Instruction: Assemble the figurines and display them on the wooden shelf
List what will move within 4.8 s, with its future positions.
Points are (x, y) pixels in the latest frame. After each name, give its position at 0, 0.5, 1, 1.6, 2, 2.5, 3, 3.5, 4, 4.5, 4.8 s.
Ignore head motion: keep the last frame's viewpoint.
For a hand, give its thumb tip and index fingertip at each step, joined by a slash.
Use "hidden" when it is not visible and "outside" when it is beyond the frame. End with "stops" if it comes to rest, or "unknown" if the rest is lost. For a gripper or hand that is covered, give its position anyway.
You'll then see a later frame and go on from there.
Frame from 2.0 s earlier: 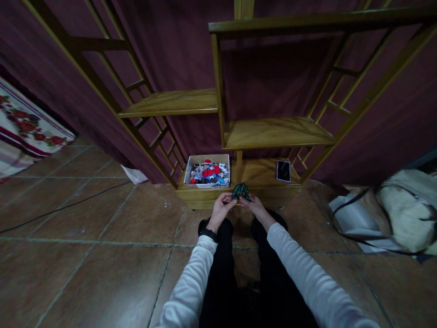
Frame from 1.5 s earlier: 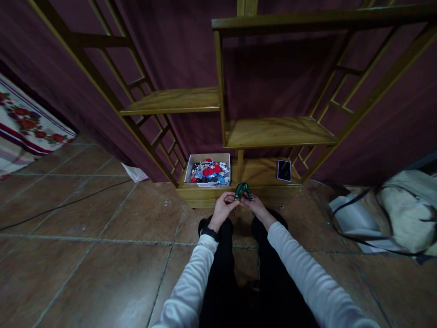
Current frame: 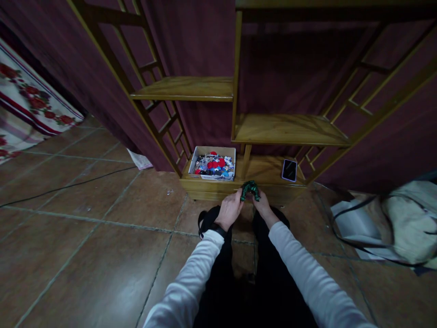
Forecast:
green and brown figurine: (250, 191) (252, 192) (252, 195) (258, 198) (256, 197) (245, 187) (245, 184) (244, 184) (244, 183) (246, 184) (247, 186)
left hand: (243, 202)/(244, 190) (242, 204)/(244, 191) (241, 206)/(245, 193) (243, 206)/(250, 198) (243, 205)/(246, 199) (243, 197)/(240, 195) (244, 194)/(240, 191) (244, 193)/(241, 193) (243, 195)/(240, 191) (244, 196)/(240, 194) (246, 197)/(244, 197)
right hand: (250, 195)/(248, 191) (251, 195)/(250, 190) (251, 198)/(251, 189) (258, 202)/(258, 190) (256, 200)/(257, 191) (253, 197)/(255, 193) (254, 197)/(254, 193) (253, 195)/(253, 194) (253, 196)/(253, 191) stops

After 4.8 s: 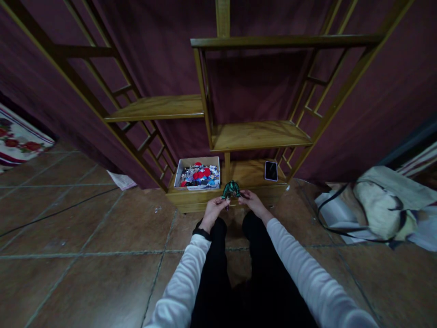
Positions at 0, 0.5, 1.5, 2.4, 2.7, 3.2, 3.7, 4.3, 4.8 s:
green and brown figurine: (231, 191) (233, 192) (231, 192) (228, 190) (228, 189) (226, 189) (222, 188) (227, 192) (232, 194)
left hand: (230, 203)/(229, 203) (232, 205)/(229, 204) (232, 204)/(230, 203) (228, 201)/(227, 201) (227, 200)/(227, 198) (224, 199)/(224, 199) (223, 199)/(221, 197) (226, 202)/(223, 202) (227, 205)/(224, 205)

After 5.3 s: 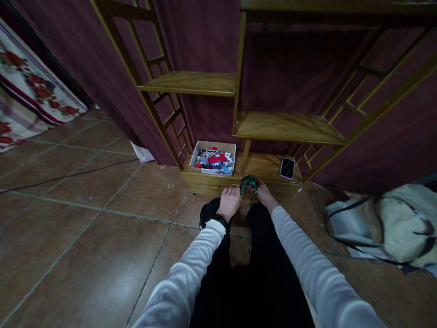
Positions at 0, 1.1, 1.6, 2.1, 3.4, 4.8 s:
green and brown figurine: (249, 185) (242, 181) (237, 174) (233, 175) (238, 179) (248, 179)
left hand: (242, 195)/(241, 188) (238, 189)/(236, 188) (233, 182)/(233, 178) (236, 187)/(237, 186) (240, 190)/(242, 189) (246, 190)/(242, 184)
right hand: (248, 187)/(249, 181) (249, 186)/(250, 182) (252, 184)/(246, 182) (250, 185)/(247, 183) (249, 184)/(248, 183) (258, 178)/(254, 179)

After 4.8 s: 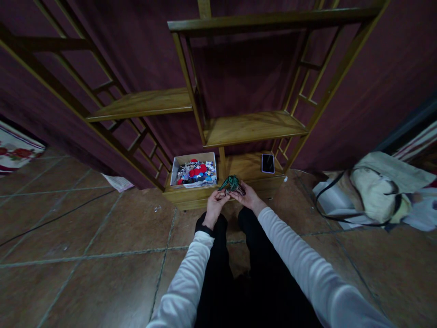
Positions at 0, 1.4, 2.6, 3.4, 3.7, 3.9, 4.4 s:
left hand: (230, 198)/(226, 192) (214, 191)/(220, 185) (221, 196)/(218, 196) (218, 198)/(218, 195) (216, 198)/(218, 195) (218, 199)/(218, 195) (230, 202)/(227, 198)

